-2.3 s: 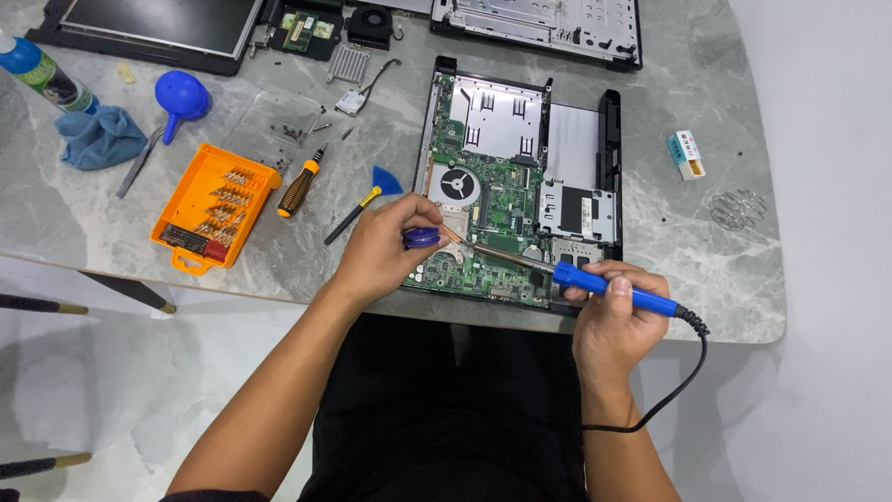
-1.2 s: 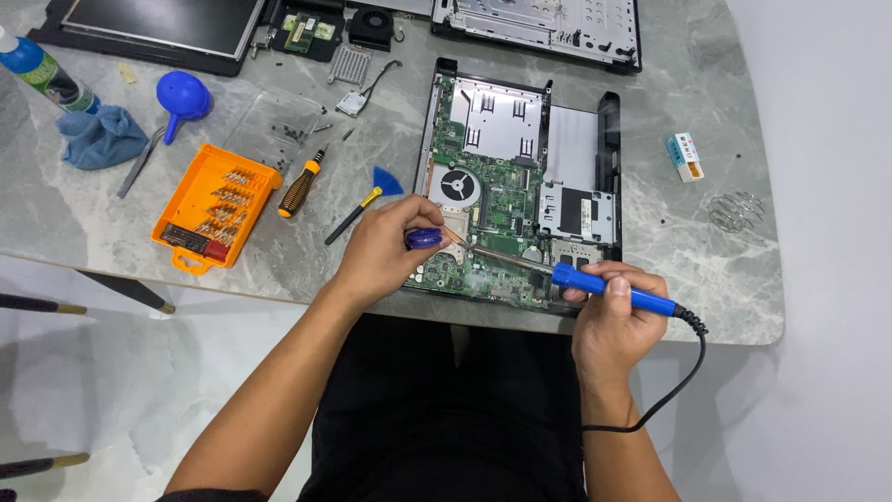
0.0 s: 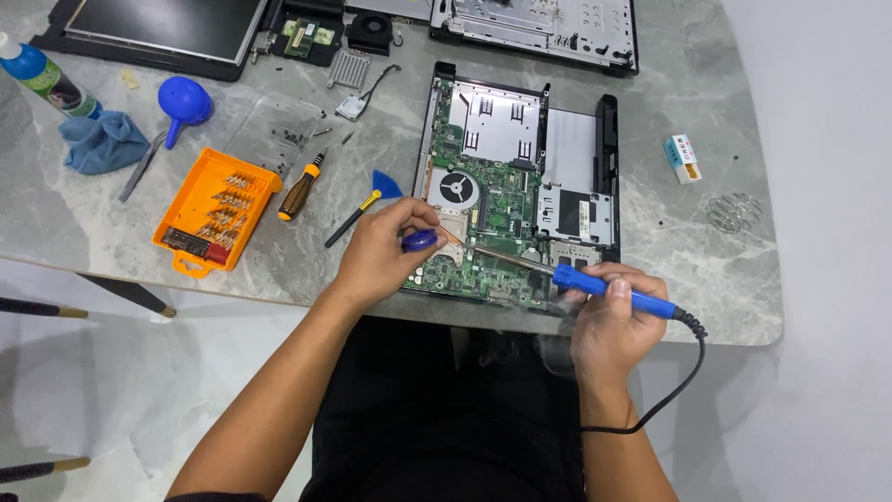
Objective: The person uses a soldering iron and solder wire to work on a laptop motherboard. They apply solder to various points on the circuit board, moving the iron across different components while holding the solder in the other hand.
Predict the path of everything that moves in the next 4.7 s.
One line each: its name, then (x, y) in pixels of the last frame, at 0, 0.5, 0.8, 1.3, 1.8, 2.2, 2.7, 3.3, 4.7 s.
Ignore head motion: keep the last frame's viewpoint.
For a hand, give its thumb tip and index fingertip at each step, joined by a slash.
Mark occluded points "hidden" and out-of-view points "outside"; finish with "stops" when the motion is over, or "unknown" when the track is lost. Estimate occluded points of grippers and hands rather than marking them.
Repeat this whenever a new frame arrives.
blue soldering iron: (567, 278) (591, 267) (571, 267) (565, 267) (569, 266) (566, 264) (569, 266) (567, 265) (563, 260)
purple spool of solder wire: (418, 240) (401, 238) stops
left hand: (440, 244)/(438, 224) (433, 232)/(429, 221) stops
right hand: (623, 276)/(614, 283) (656, 270)/(644, 275) (634, 259)/(626, 266) (625, 260)/(615, 267) (630, 259)/(621, 265) (624, 256)/(614, 265) (627, 256)/(617, 265) (625, 255)/(617, 262) (621, 250)/(613, 257)

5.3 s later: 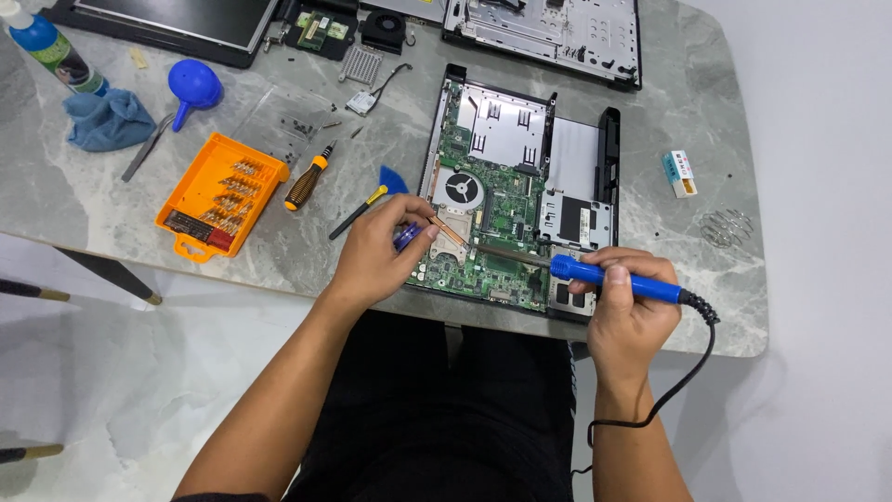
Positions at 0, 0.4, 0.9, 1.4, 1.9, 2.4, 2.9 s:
blue soldering iron: (564, 268) (564, 271) (563, 268) (619, 269) (705, 281) (733, 280) (704, 267)
left hand: (434, 229)/(432, 216) (434, 230)/(432, 216) (436, 231)/(433, 218) (436, 228)/(433, 214) (418, 218)/(417, 204) (421, 218)/(411, 220) (424, 220)/(410, 224)
right hand: (620, 263)/(611, 271) (623, 267)/(615, 274) (620, 267)/(613, 273) (687, 277)/(671, 278) (739, 319)/(736, 317) (711, 332)/(698, 305) (687, 329)/(671, 288)

